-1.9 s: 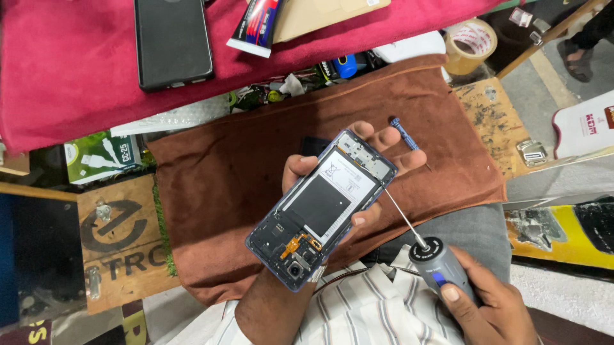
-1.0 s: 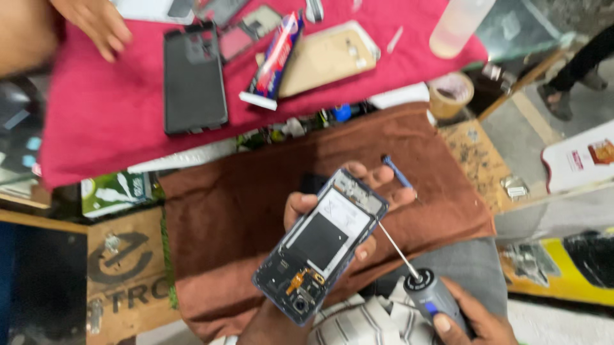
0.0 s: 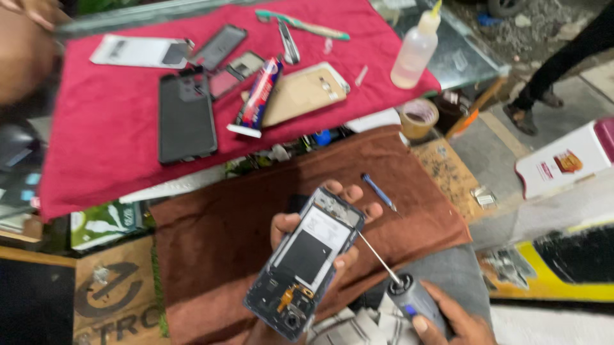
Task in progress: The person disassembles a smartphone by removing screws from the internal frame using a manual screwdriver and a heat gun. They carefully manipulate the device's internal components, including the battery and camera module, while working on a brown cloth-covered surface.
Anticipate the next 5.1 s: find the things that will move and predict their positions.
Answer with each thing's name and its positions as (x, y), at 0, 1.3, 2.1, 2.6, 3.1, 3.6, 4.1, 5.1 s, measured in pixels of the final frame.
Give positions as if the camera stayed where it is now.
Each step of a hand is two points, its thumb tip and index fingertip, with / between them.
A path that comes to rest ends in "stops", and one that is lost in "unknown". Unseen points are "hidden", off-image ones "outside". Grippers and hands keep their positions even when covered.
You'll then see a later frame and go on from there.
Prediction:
grey electric rotary tool with metal shaft: (415, 306) (437, 304) (437, 300) (433, 301) stops
left hand: (293, 215)/(333, 183) (297, 222)/(348, 198) (297, 222)/(348, 201) (295, 223)/(348, 199) (299, 226)/(351, 202) (301, 225)/(355, 206) (307, 228)/(354, 210) (313, 231)/(365, 218)
right hand: (417, 312)/(422, 280) (432, 320)/(441, 274) (433, 317)/(443, 273) stops

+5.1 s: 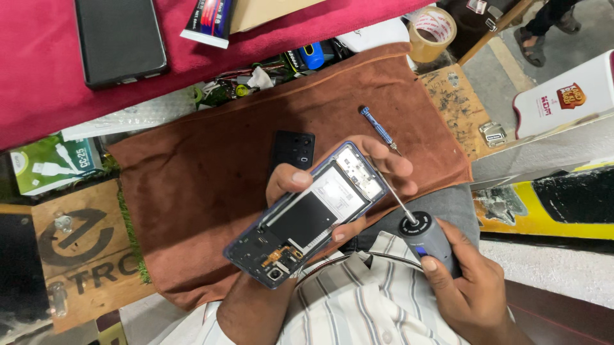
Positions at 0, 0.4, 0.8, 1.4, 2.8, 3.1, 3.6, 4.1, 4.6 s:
opened smartphone with exposed battery: (305, 215) (301, 213) (305, 216) (310, 219) (319, 226) (325, 225) (307, 210) (300, 211) (307, 214)
left hand: (309, 175)/(375, 160) (301, 170)/(366, 145) (307, 175)/(375, 162) (312, 180)/(379, 165) (324, 189)/(390, 182) (327, 189)/(404, 166) (298, 170)/(368, 119) (284, 165)/(347, 116) (293, 170)/(356, 118)
right hand: (425, 260)/(437, 221) (422, 263)/(431, 223) (422, 259)/(434, 220) (423, 259)/(434, 222) (422, 257)/(432, 219) (425, 257)/(434, 218) (424, 263)/(431, 223) (417, 265)/(425, 225) (421, 261)/(430, 223)

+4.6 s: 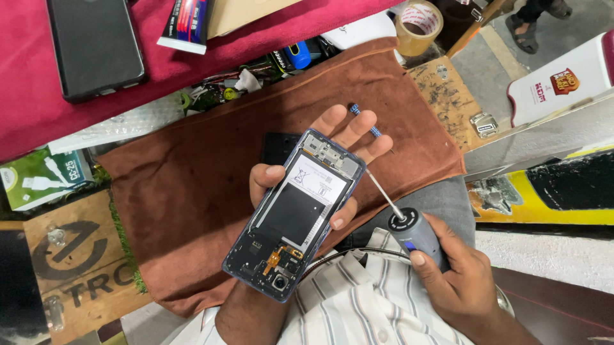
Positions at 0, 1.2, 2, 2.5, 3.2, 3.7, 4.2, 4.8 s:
opened smartphone with exposed battery: (294, 215) (304, 215) (344, 203) (360, 186) (354, 196) (378, 191) (370, 192) (364, 205)
grey electric rotary tool with metal shaft: (417, 240) (418, 239) (420, 232) (438, 233) (422, 252) (462, 228) (446, 249) (428, 261)
left hand: (277, 171)/(339, 115) (288, 182)/(332, 114) (326, 173)/(321, 122) (347, 156)/(327, 132) (337, 165)/(318, 153) (365, 167)/(355, 144) (338, 160)/(370, 124) (315, 155)/(385, 160)
right hand: (414, 255)/(422, 217) (415, 251)/(422, 215) (453, 206)/(403, 214) (469, 237)/(426, 204) (437, 271)/(413, 219) (493, 234)/(449, 198) (452, 266)/(446, 223) (429, 276)/(430, 234)

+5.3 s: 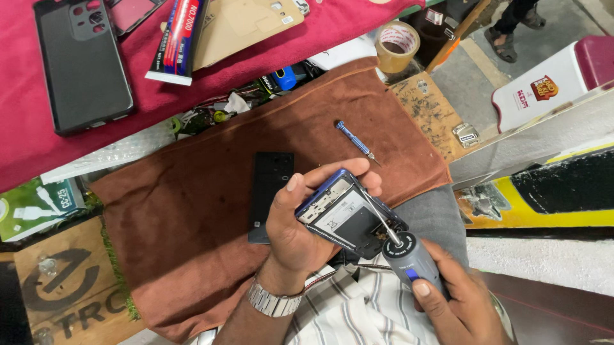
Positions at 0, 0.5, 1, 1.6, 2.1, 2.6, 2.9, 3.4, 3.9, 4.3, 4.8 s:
opened smartphone with exposed battery: (350, 214) (352, 213) (352, 216) (350, 209) (348, 215) (349, 218) (347, 219) (348, 222) (360, 179) (364, 217) (332, 217)
grey electric rotary tool with metal shaft: (414, 266) (412, 264) (419, 264) (425, 266) (420, 263) (422, 259) (427, 255) (432, 254) (448, 197) (444, 183) (449, 275)
left hand: (293, 175)/(358, 164) (298, 176)/(360, 173) (308, 178)/(360, 170) (294, 175)/(336, 155) (304, 181)/(345, 162) (310, 185)/(352, 170) (310, 184)/(352, 174) (310, 182)/(354, 178) (292, 158)/(320, 136) (345, 196)/(389, 163) (305, 178)/(366, 150)
right hand: (417, 281)/(412, 243) (414, 280)/(410, 242) (420, 278)/(417, 240) (426, 283)/(425, 244) (419, 278)/(421, 240) (421, 276)/(422, 237) (426, 272)/(426, 233) (438, 272)/(432, 231) (486, 177)/(444, 174) (486, 173)/(443, 154) (458, 281)/(441, 247)

